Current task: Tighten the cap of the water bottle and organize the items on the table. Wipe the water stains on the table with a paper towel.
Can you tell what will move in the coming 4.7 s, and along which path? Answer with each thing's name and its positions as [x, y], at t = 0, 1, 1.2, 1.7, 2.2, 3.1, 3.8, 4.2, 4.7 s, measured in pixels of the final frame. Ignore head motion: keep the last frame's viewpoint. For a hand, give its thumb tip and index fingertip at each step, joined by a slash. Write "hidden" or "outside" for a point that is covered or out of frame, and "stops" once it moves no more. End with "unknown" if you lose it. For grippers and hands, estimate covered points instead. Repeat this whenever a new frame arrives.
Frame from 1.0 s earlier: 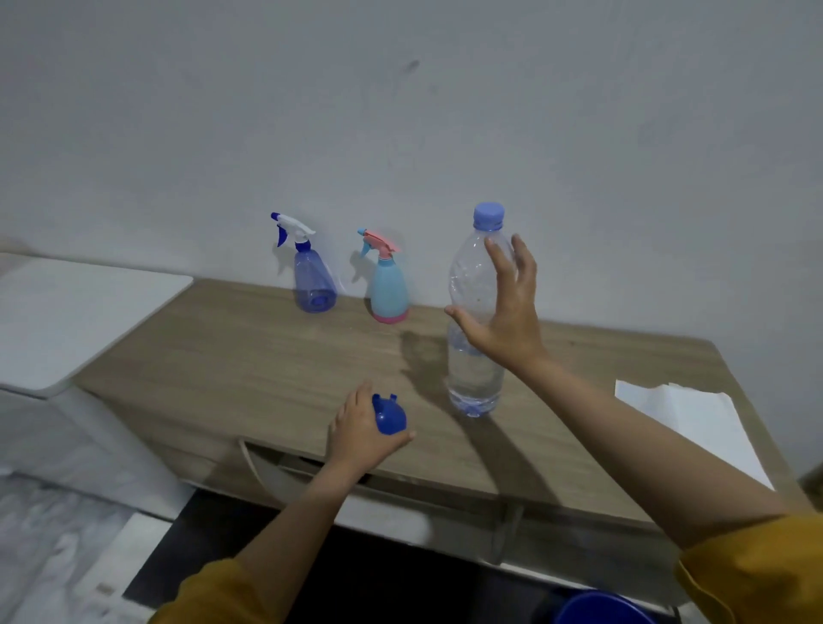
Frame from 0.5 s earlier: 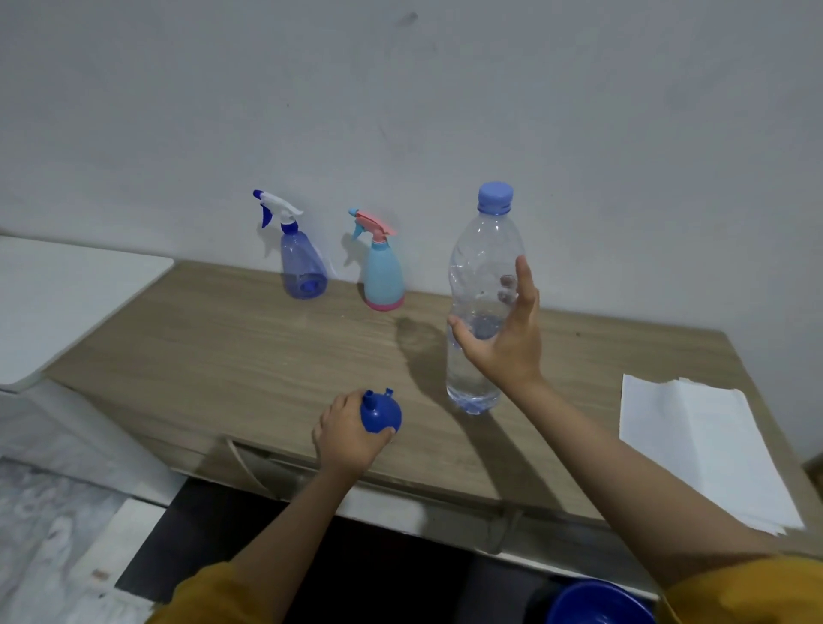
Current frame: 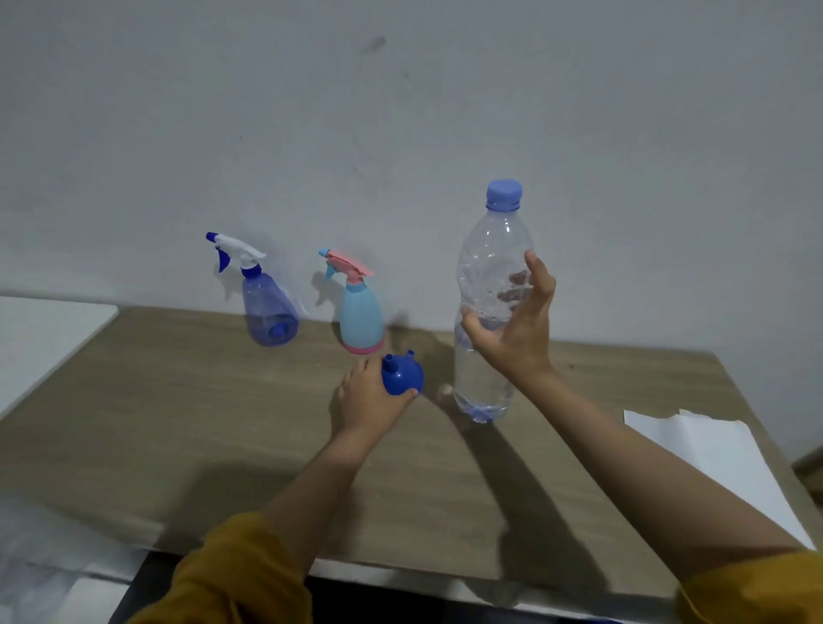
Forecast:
clear water bottle with blue cap: [492, 306] [502, 261] stops
small blue funnel: [401, 373] [433, 345] stops
white paper towel: [718, 463] [718, 463] [718, 463] [718, 463] [701, 484] [749, 470] [475, 429] [301, 415] [209, 412]
left hand: [417, 392]/[390, 364] [424, 360]/[417, 317] [433, 360]/[415, 316] [574, 436]/[581, 409] [615, 458]/[636, 455] [696, 411]/[708, 415] [396, 373]/[406, 376] [232, 379]/[243, 379] [131, 386]/[146, 388]
right hand: [471, 313]/[522, 254] [476, 273]/[537, 235] [480, 306]/[532, 272] [623, 487]/[637, 475] [666, 536]/[660, 527] [769, 521]/[760, 509] [407, 451]/[402, 445] [222, 428]/[221, 424] [105, 430]/[107, 429]

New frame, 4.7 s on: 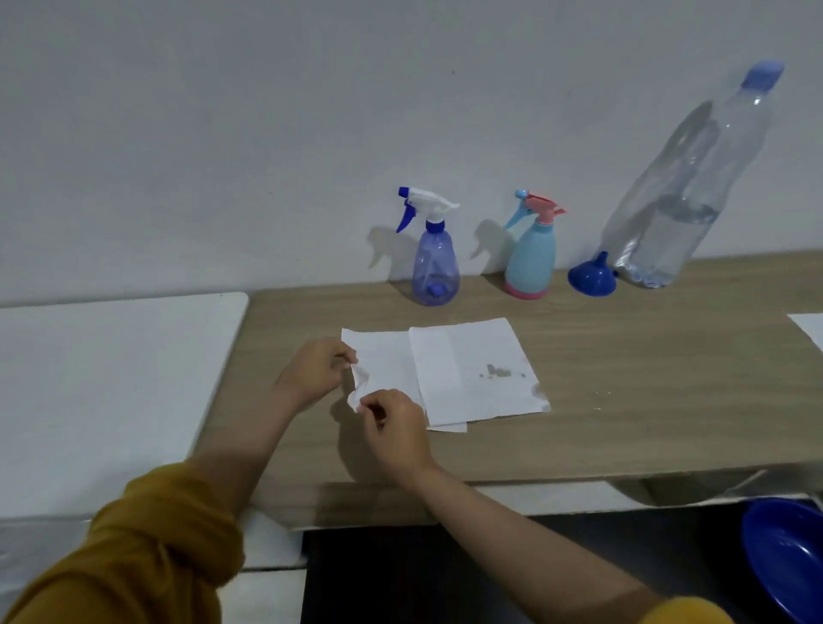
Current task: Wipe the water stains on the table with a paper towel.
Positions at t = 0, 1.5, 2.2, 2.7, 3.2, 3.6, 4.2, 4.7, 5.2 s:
white paper towel: [445, 373] [491, 358] [615, 400] [694, 357] [728, 353] [762, 413] [798, 487] outside outside
left hand: [337, 365]/[354, 365] [459, 367]/[445, 337] [583, 407]/[570, 371] [681, 360]/[659, 330] [710, 365]/[690, 337] [747, 437]/[728, 402] [815, 513]/[805, 467] outside outside
right hand: [366, 406]/[361, 406] [484, 357]/[482, 331] [626, 402]/[621, 368] [702, 357]/[688, 327] [737, 357]/[726, 327] [764, 419]/[751, 385] outside outside outside

